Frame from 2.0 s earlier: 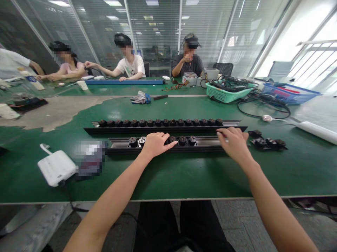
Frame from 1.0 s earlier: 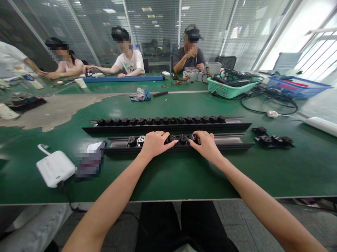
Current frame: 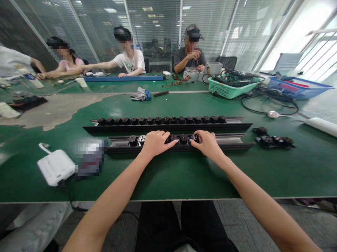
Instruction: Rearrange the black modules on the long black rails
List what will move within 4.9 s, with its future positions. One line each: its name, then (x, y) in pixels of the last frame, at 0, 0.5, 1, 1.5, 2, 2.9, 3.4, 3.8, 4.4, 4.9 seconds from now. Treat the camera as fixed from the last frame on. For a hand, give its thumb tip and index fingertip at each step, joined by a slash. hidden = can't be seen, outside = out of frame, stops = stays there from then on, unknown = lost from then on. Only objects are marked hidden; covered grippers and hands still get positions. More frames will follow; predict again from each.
black socket module: (196, 139) (197, 139) (197, 138) (198, 138) (198, 138) (199, 138) (201, 138) stops
right hand: (192, 139)/(193, 137) (193, 139)/(195, 137) (193, 138)/(196, 137) (194, 138)/(197, 137) (194, 138)/(197, 137) (195, 138)/(198, 137) (196, 138)/(199, 137) stops

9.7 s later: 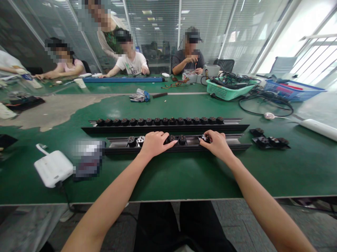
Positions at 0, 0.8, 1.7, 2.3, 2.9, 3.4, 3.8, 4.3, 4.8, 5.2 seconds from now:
black socket module: (206, 139) (208, 138) (210, 139) (211, 138) (213, 138) (214, 138) (214, 137) stops
right hand: (201, 139)/(204, 138) (203, 139)/(206, 138) (204, 139)/(208, 138) (204, 139)/(208, 138) (207, 139)/(210, 138) (207, 138)/(211, 138) (208, 138)/(212, 138) stops

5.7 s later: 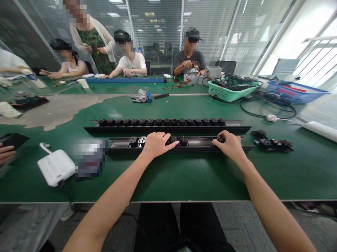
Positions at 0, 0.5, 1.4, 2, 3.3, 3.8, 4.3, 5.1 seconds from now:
black socket module: (221, 139) (223, 139) (226, 139) (229, 139) (232, 139) (232, 139) (234, 139) (239, 138)
right hand: (214, 140)/(218, 139) (216, 139)/(220, 139) (218, 139)/(223, 138) (221, 138)/(226, 138) (224, 140)/(232, 139) (224, 139)/(232, 139) (227, 139)/(234, 139) (231, 138)/(239, 139)

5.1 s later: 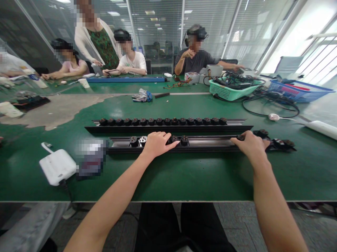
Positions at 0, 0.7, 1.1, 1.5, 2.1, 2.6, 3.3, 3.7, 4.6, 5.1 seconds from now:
black socket module: (241, 138) (245, 138) (248, 138) (250, 137) (258, 139) hidden hidden (249, 140) stops
right hand: (232, 138)/(240, 138) (236, 138)/(245, 139) (239, 138)/(247, 139) (242, 137)/(251, 138) (253, 137)/(263, 139) (261, 137)/(275, 140) (245, 129)/(246, 129) (191, 146)/(186, 135) (184, 143)/(182, 137) (185, 143)/(183, 138)

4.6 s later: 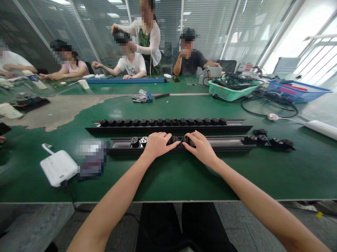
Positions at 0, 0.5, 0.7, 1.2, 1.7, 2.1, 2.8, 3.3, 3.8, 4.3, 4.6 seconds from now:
right hand: (185, 143)/(182, 138) (185, 143)/(184, 138) (186, 143)/(185, 138) (187, 143)/(186, 138) (189, 143)/(187, 137) (190, 143)/(188, 137) stops

